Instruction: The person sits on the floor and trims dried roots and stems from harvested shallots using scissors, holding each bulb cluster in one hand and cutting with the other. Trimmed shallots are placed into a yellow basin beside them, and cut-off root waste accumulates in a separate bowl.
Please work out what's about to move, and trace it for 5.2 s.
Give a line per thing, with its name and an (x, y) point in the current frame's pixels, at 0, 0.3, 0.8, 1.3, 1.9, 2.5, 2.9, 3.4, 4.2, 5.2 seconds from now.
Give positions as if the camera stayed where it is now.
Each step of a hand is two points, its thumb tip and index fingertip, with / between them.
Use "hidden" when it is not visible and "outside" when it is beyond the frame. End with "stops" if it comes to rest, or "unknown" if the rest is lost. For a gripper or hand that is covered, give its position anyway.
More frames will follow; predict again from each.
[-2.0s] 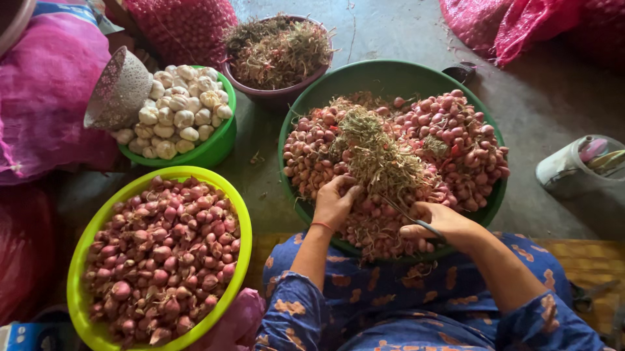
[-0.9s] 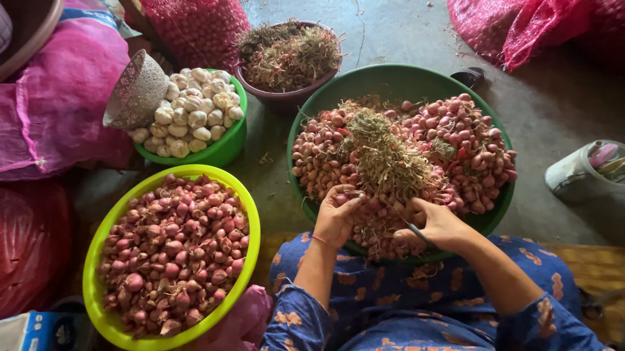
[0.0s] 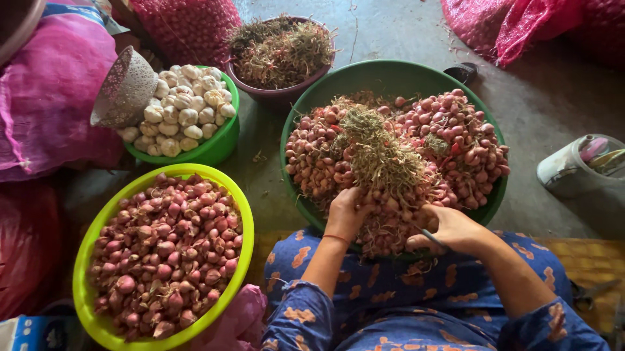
dark-handled scissors: (426, 233) (400, 217) (441, 222) (408, 221) (334, 198) (395, 156) (441, 124) (457, 170) (417, 204) (431, 191)
shallot bunch with dried stems tied with red string: (383, 168) (381, 165) (383, 168) (381, 168) (391, 165) (376, 148) (395, 140) (414, 158) (386, 166) (397, 150)
left hand: (371, 203)/(363, 192) (371, 208)/(363, 198) (382, 203)/(375, 203) (381, 215)/(373, 211) (318, 200)/(313, 192) (304, 195)/(289, 178) (345, 181)/(328, 157) (403, 181)/(390, 157) (385, 184)/(372, 174) (400, 175)/(387, 166)
right hand: (408, 242)/(417, 218) (384, 227)/(395, 211) (433, 241)/(448, 223) (398, 234)/(405, 218) (322, 220)/(319, 195) (372, 154)/(404, 115) (420, 145)/(413, 108) (438, 170)/(451, 134) (397, 208)/(398, 197) (418, 201)/(423, 199)

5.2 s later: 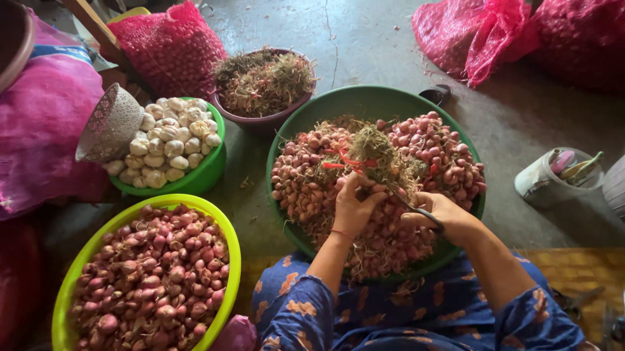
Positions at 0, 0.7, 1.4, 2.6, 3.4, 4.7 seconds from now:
dark-handled scissors: (415, 209) (392, 155) (414, 146) (404, 210) (409, 217) (413, 215)
shallot bunch with dried stems tied with red string: (379, 171) (372, 172) (385, 153) (376, 167) stops
left hand: (384, 194)/(371, 186) (361, 181)/(361, 177) (367, 189)/(373, 182) (357, 174)/(355, 175) (369, 200)/(352, 195) (365, 193)/(362, 188)
right hand: (403, 219)/(409, 217) (371, 159)/(377, 140) (390, 156)/(391, 145) (395, 218)/(397, 217) (403, 227)/(408, 224) (404, 226)/(408, 219)

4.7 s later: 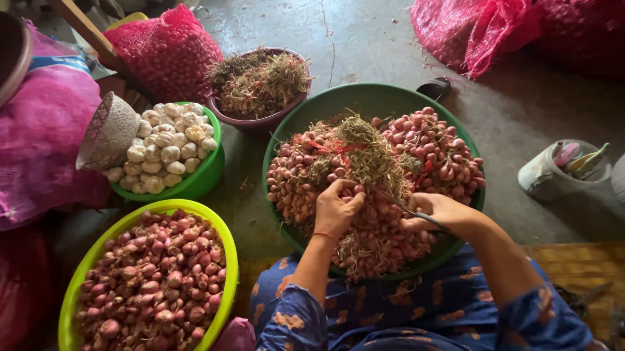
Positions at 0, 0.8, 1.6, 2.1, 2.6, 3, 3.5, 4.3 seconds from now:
dark-handled scissors: (412, 214) (314, 235) (416, 215) (412, 216) (389, 202) (401, 214) (390, 208) (394, 211)
left hand: (363, 192)/(360, 188) (226, 234)/(221, 233) (368, 198)/(357, 189) (355, 186)/(351, 185) (359, 194)/(357, 190) (359, 195)/(351, 190) (360, 195)/(357, 195) (363, 201)/(359, 200)
right hand: (403, 225)/(407, 218) (297, 249)/(294, 226) (406, 225)/(413, 220) (406, 226)/(402, 217) (371, 210)/(367, 199) (391, 225)/(391, 218) (377, 216)/(377, 211) (377, 218)/(382, 214)

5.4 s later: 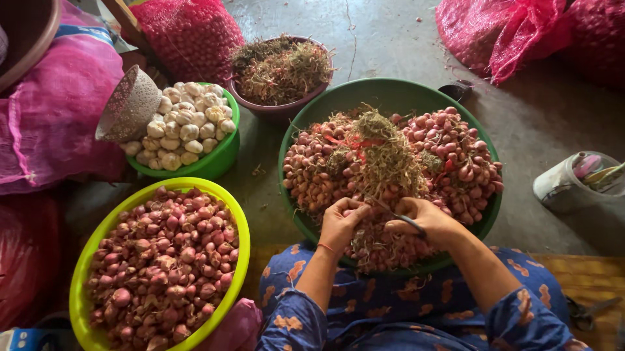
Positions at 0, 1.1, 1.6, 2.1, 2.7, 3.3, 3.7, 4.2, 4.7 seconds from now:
dark-handled scissors: (398, 216) (422, 162) (434, 235) (415, 214) (422, 209) (410, 212) (425, 209) (430, 216) (406, 210)
left hand: (366, 207)/(365, 208) (366, 198)/(362, 198) (375, 206)/(372, 207) (367, 199)/(368, 196) (384, 185)/(372, 172) (377, 190)/(371, 188) (380, 181)/(368, 186) (378, 181)/(368, 180) (380, 194)/(373, 196)
right hand: (386, 226)/(396, 222) (410, 171)/(420, 160) (421, 247)/(417, 222) (398, 221)/(409, 210) (407, 216)/(414, 205) (395, 222)/(405, 210) (411, 216)/(406, 192) (418, 227)/(421, 217) (396, 222)/(401, 210)

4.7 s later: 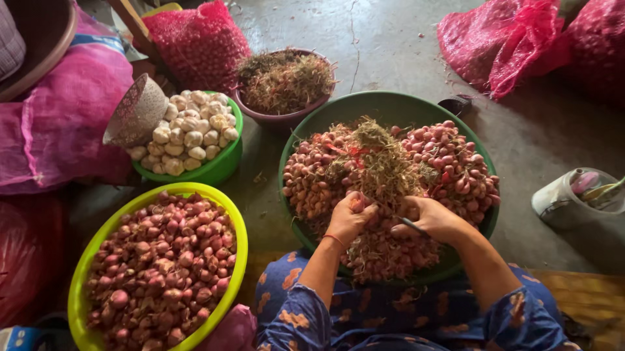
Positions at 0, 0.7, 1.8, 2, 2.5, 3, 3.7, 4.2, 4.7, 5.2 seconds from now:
dark-handled scissors: (404, 221) (347, 199) (449, 185) (457, 226) (428, 237) (441, 226) (423, 217) (440, 243) (439, 228) (433, 241)
shallot bunch with dried stems tied with red string: (381, 171) (390, 169) (402, 177) (396, 176) (393, 176) stops
left hand: (379, 205)/(372, 206) (258, 220)/(213, 202) (394, 219)/(387, 206) (382, 215)/(378, 211) (386, 202)/(378, 200) (390, 196)/(380, 195) (376, 196)/(378, 197) (386, 214)/(382, 211) (396, 206)/(384, 212) (372, 202)/(366, 202)
right hand: (394, 233)/(400, 221) (334, 207)/(344, 187) (429, 181)/(453, 163) (438, 234)/(442, 217) (417, 248)/(419, 239) (427, 232)/(436, 225) (408, 223)/(410, 217) (425, 254)/(432, 244) (421, 231)/(429, 222) (425, 254)/(426, 244)

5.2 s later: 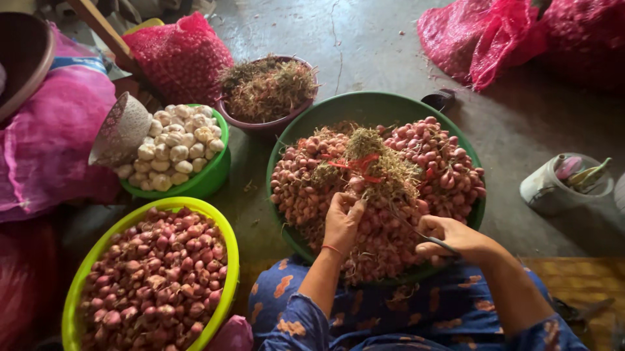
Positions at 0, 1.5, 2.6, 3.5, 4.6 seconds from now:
dark-handled scissors: (425, 237) (433, 232) (427, 233) (405, 220) (413, 226)
left hand: (362, 202)/(357, 203) (375, 200)/(371, 200) (377, 211)/(363, 202) (368, 207)/(362, 208) (380, 214)/(376, 214)
right hand: (417, 250)/(419, 241) (421, 244)/(424, 235) (414, 245)/(426, 235) (394, 233)/(399, 226) (398, 235)/(404, 230)

